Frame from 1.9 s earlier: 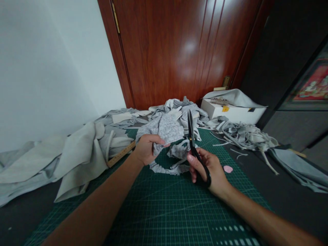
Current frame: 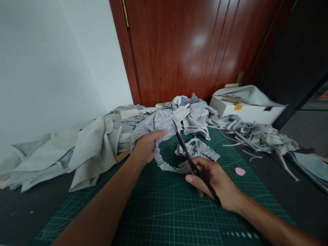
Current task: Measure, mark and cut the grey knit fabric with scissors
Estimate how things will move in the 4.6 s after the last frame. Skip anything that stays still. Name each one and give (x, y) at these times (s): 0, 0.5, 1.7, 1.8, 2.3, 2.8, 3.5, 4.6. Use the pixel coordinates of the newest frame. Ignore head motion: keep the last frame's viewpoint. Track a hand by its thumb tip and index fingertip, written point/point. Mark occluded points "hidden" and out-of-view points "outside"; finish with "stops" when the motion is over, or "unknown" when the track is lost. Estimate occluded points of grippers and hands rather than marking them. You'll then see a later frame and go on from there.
left hand: (172, 133)/(172, 130) (169, 129)/(159, 137) unknown
right hand: (183, 182)/(189, 175) (182, 184)/(188, 176) (188, 184)/(187, 174) (188, 183)/(187, 174) (187, 181)/(188, 175) (185, 180)/(187, 175) (182, 184)/(187, 177) (182, 192)/(188, 178)

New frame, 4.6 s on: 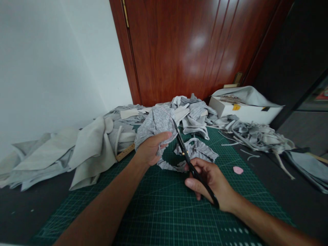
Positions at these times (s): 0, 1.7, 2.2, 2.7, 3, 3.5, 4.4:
left hand: (174, 134)/(179, 133) (181, 140)/(184, 142) unknown
right hand: (182, 189)/(187, 176) (182, 176)/(187, 173) (183, 181)/(189, 173) (183, 182)/(188, 172) (184, 182)/(188, 172) (183, 176)/(187, 172) (181, 184)/(187, 175)

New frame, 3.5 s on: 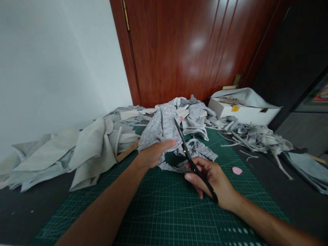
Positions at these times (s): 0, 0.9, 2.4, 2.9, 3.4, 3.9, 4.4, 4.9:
black tailor's scissors: (187, 154) (186, 156) (188, 152) (190, 151) (191, 150) stops
heathered grey knit fabric: (161, 128) (159, 125) hidden (167, 130) (168, 131) stops
left hand: (181, 143)/(185, 141) (172, 131)/(175, 123) unknown
right hand: (183, 176)/(187, 173) (181, 185)/(186, 175) (183, 173)/(187, 172) (184, 176)/(187, 171) (185, 170)/(189, 169) (185, 169)/(189, 168) stops

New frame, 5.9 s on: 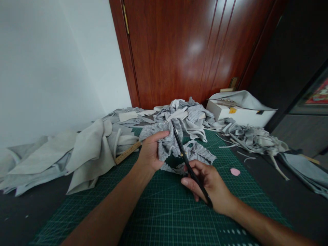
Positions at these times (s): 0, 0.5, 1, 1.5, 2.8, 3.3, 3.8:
black tailor's scissors: (184, 156) (184, 158) (185, 158) (187, 156) (188, 154) (188, 153) (190, 152)
heathered grey knit fabric: (164, 134) (161, 130) (159, 129) (161, 132) (163, 132) (164, 134) (166, 135)
left hand: (171, 133)/(175, 124) (170, 135)/(174, 123) (175, 135)/(165, 118) (181, 139)/(174, 129) (179, 141)/(175, 132) unknown
right hand: (179, 181)/(184, 176) (179, 184)/(184, 177) (184, 190)/(184, 177) (185, 187)/(185, 175) (185, 176)/(187, 173) (184, 181)/(186, 172) (186, 177)/(188, 172)

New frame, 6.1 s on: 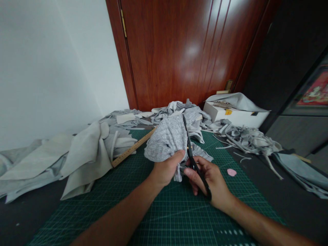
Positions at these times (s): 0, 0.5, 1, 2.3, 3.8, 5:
black tailor's scissors: (190, 151) (184, 155) (180, 160) (178, 161) (187, 154) (179, 162)
heathered grey knit fabric: (168, 139) (164, 140) (159, 141) (153, 133) (156, 135) hidden
right hand: (182, 171)/(187, 170) (180, 176)/(184, 176) (176, 190)/(182, 180) (176, 189)/(181, 181) (188, 171)/(186, 170) (193, 184)/(180, 183)

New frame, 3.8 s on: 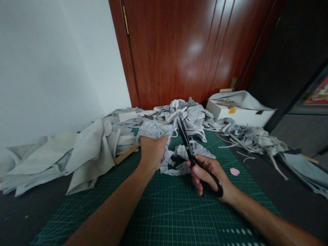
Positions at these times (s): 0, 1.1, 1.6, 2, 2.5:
black tailor's scissors: (189, 152) (181, 160) (194, 147) (193, 148) (188, 151)
heathered grey knit fabric: (158, 133) hidden hidden (167, 144) (164, 130)
right hand: (190, 169)/(188, 168) (196, 182)/(182, 181) (201, 159)/(193, 164) (199, 160)/(192, 163) (199, 170)/(186, 170)

